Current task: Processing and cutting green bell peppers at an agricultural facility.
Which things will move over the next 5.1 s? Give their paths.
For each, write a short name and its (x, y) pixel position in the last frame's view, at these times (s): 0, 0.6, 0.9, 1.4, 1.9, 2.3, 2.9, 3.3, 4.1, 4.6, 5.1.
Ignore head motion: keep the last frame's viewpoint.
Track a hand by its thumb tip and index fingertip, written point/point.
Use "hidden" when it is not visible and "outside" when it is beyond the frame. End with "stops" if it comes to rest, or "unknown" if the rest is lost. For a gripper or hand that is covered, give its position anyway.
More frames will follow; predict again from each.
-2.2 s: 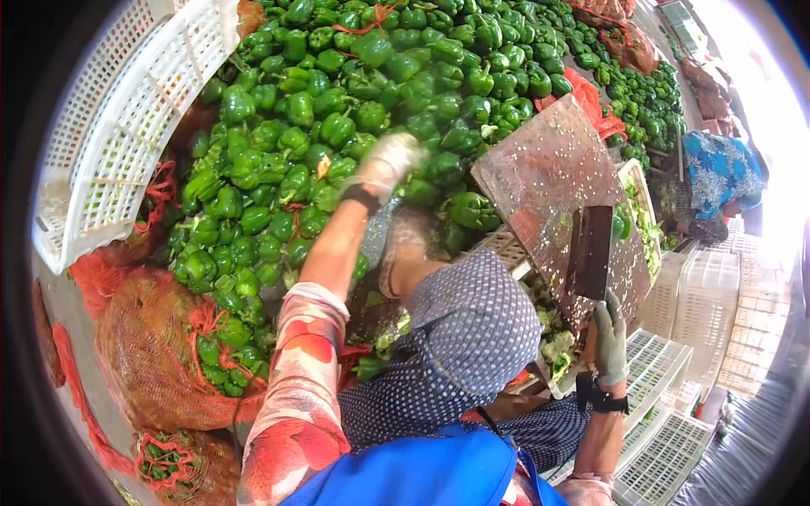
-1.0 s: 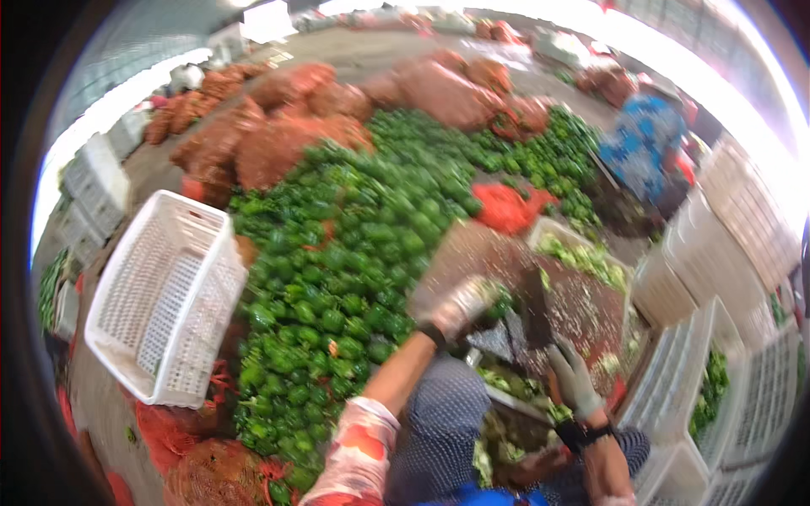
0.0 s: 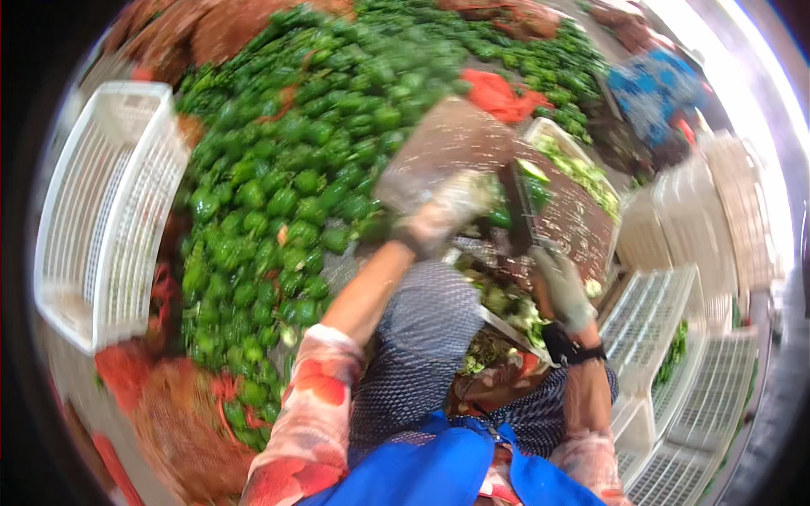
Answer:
cleaver with wooden handle: (519, 213) (535, 237) (542, 246) (535, 247) (527, 240) (534, 224) (529, 237) (487, 246) (550, 253) (550, 257) (530, 247)
green bell pepper: (411, 230) (411, 230) (400, 229) (380, 229) (476, 180) (476, 197) (504, 209) (502, 211) (565, 216) stops
left hand: (477, 204)/(483, 196) (349, 203)/(347, 210) (424, 224)/(421, 211) (375, 215)/(380, 206) (468, 176)/(470, 148) (471, 191)/(473, 174) (494, 202)/(490, 203) (391, 183)/(391, 170) (412, 239)/(412, 235) (411, 251)/(409, 250) (413, 191)/(424, 180)
right hand: (539, 251)/(532, 242) (561, 282)/(558, 272) (560, 287)/(555, 278) (555, 289)/(548, 279) (541, 284)/(536, 274) (550, 276)/(543, 263) (551, 274)/(545, 264) (525, 291)/(521, 275) (571, 295)/(565, 298) (568, 306)/(565, 296) (547, 286)/(542, 281)

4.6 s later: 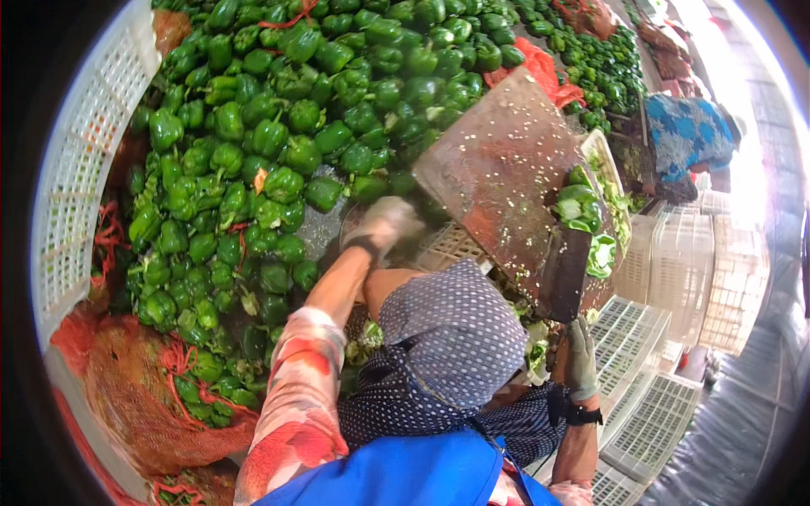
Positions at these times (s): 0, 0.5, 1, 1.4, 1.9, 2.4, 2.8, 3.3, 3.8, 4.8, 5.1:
cleaver with wooden handle: (564, 278) (560, 273) (571, 277) (542, 258) (538, 257) (554, 275) (559, 276) (560, 282) (555, 281) (550, 279) (546, 276)
large green bell pepper: hidden (478, 203) (505, 217) (520, 209) (562, 233) (577, 234) stops
left hand: (414, 225)/(411, 222) (466, 179)/(482, 170) (495, 205)/(499, 192) (511, 212)/(509, 199) (452, 174)/(452, 171) (356, 182)/(350, 184) (394, 189)/(388, 182) (460, 208)/(453, 202) (444, 219)/(432, 212) (426, 234)/(414, 235) (383, 210)/(384, 211)
right hand: (569, 333)/(566, 320) (565, 320)/(557, 307) (566, 341)/(564, 316) (549, 304)/(551, 286) (554, 314)/(556, 293) (565, 321)/(557, 310) (571, 322)/(563, 324) (573, 329)/(562, 326) (565, 328)/(554, 320) (559, 328)/(553, 316) (546, 328)/(545, 315)

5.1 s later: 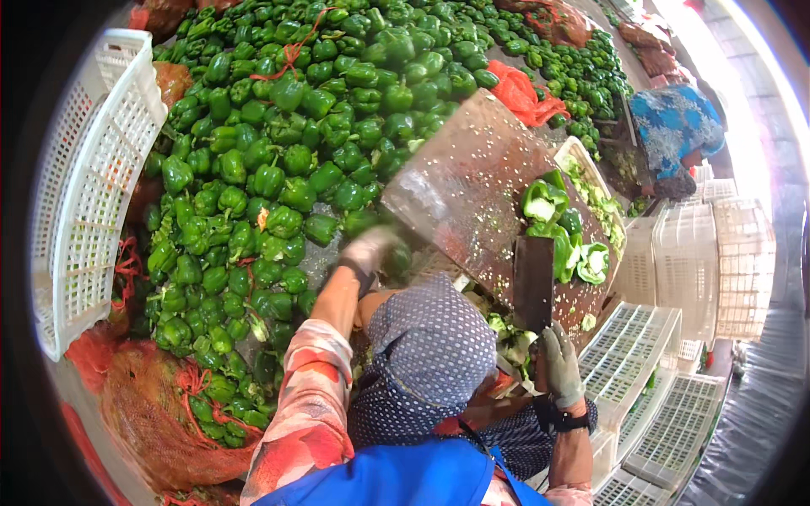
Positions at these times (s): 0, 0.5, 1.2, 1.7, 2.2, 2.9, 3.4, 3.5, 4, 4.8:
cleaver with wooden handle: (533, 286) (534, 281) (596, 270) (563, 262) (530, 275) (534, 279) (524, 269) (529, 273) (588, 256) (521, 235)
glossy green bell pepper: (395, 258) (463, 221) (516, 254) (523, 256) (565, 257) stops
green bell pepper with long stem: hidden hidden hidden hidden (277, 178) (278, 152) (437, 173) (483, 199) (516, 222) (510, 213)
left hand: (381, 240)/(383, 241) (470, 221)/(466, 183) (500, 237)/(501, 229) (504, 243)/(504, 229) (273, 200)/(270, 201) (288, 171)/(271, 159) (439, 195)/(443, 144) (471, 207)/(481, 169) (498, 225)/(501, 201) (489, 204)/(483, 190)
right hand: (537, 337)/(536, 324) (543, 330)/(542, 316) (582, 350)/(587, 319) (566, 323)/(567, 301) (549, 318)/(545, 306) (546, 322)/(540, 310) (533, 326)/(538, 307) (529, 331)/(533, 309) (575, 337)/(580, 305) (534, 283)/(540, 260)

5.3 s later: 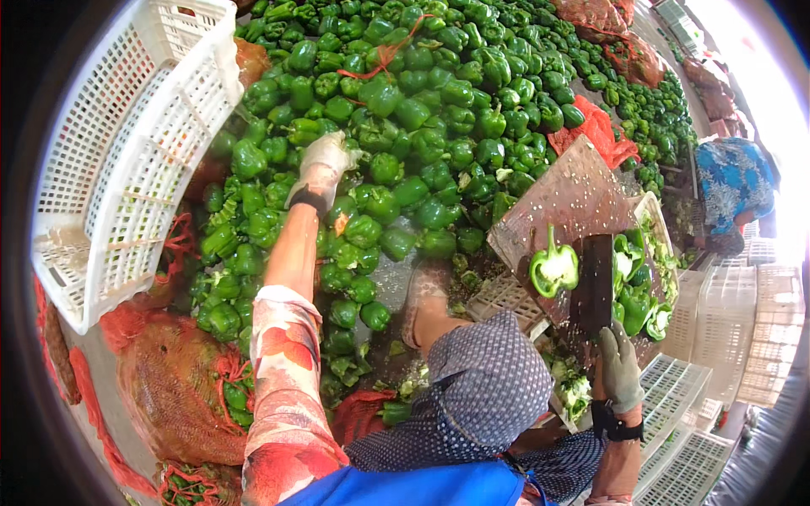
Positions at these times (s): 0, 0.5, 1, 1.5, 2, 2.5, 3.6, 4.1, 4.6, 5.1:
cleaver with wooden handle: (594, 288) (590, 291) (536, 307) (592, 302) (622, 281) (609, 272) (581, 315) (571, 313) (601, 346) (595, 316)
green bell pepper with long stem: (553, 268) (553, 268) (551, 263) (601, 203) stops
green bell pepper: hidden (356, 170) (390, 162) (562, 232) (558, 242) (576, 262) (596, 258) (596, 258) (596, 258) hidden
green bell pepper: hidden hidden hidden hidden hidden hidden (415, 106) (435, 167) (559, 236) (546, 263)
left hand: (353, 155)/(339, 133) (364, 162)/(358, 158) (400, 159)/(390, 136) (559, 254)/(591, 213) (534, 262)/(545, 238) (569, 270)/(571, 261) (418, 103)/(410, 85) (431, 166)/(434, 145) (558, 238)/(555, 218) (546, 236)/(544, 222)
right hand: (606, 331)/(603, 321) (595, 338)/(593, 326) (557, 363)/(558, 337) (599, 349)/(590, 333) (616, 348)/(613, 325) (617, 324)/(612, 308) (596, 365)/(591, 352) (587, 362)/(584, 348) (606, 388)/(602, 375) (590, 374)/(593, 348)

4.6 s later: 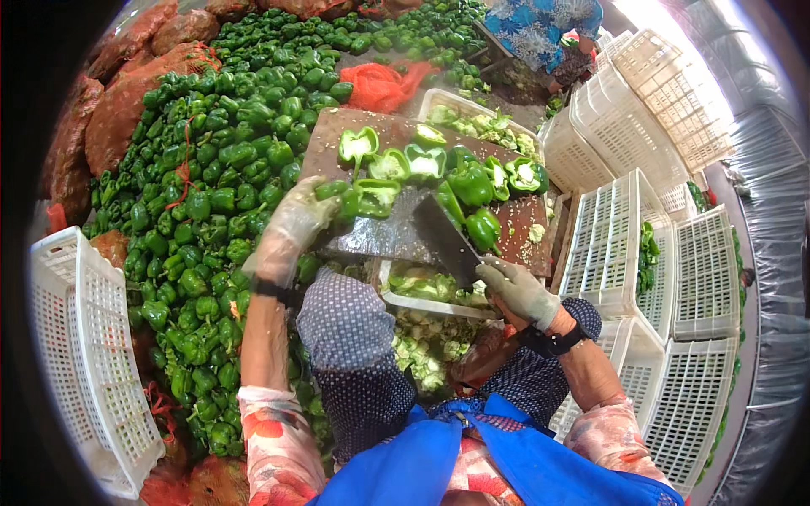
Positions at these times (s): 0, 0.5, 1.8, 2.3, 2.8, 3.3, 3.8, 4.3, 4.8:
cleaver with wooden handle: (448, 242) (389, 231) (363, 227) (379, 223) (366, 223) (371, 179) (352, 202) (364, 219) (377, 213)
green bell pepper: (337, 200) (349, 224) (390, 197) (390, 197) (390, 197) hidden hidden hidden hidden
green bell pepper: hidden hidden (228, 262) (247, 254) (321, 228) (339, 220) (350, 217) stops
left hand: (338, 202)/(333, 189) (333, 208)/(329, 198) (223, 275)/(218, 272) (236, 245)/(238, 247) (322, 250)/(316, 208) (321, 224)/(316, 216) (336, 239)/(331, 226) (251, 259)/(248, 258) (274, 247)/(259, 243)
right hand: (482, 270)/(481, 261) (426, 276)/(425, 252) (405, 256)/(402, 242) (418, 252)/(414, 242) (405, 269)/(399, 243) (404, 263)/(396, 226) (394, 245)/(391, 225) (404, 254)/(398, 238) (417, 255)/(402, 241)

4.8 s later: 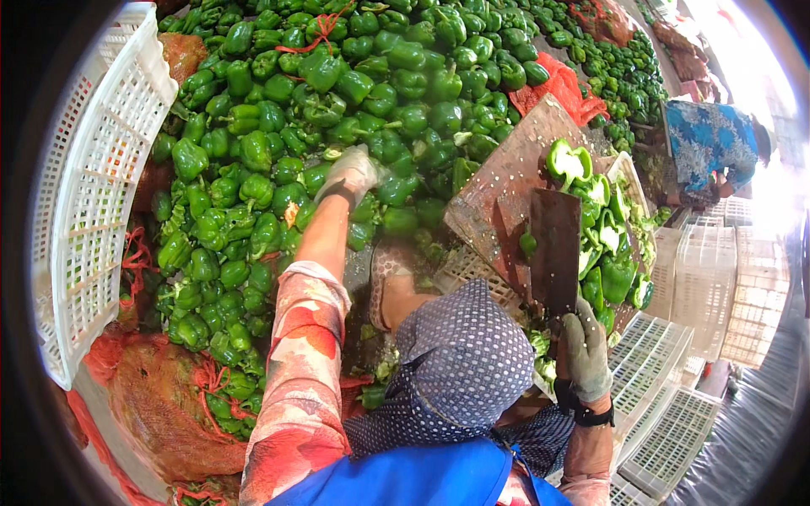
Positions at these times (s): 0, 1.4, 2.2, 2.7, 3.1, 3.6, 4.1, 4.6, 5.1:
cleaver with wooden handle: (554, 256) (678, 409) (628, 390) (619, 377) (633, 376) (585, 366) (585, 372) (585, 372) hidden
large green bell pepper: (386, 187) (683, 385) (611, 331) (608, 339) stops
left hand: (377, 170)/(361, 154) (672, 355)/(684, 325) (606, 311)/(609, 298) (602, 316)/(602, 300) (595, 312)/(591, 301) unknown
right hand: (563, 324)/(561, 302) (652, 419)/(651, 400) (607, 398)/(610, 377) (610, 378)/(605, 365) (619, 375)/(610, 368) (602, 343)/(599, 338) (607, 339)/(608, 328) (608, 340)/(610, 329) (600, 335)/(601, 334)

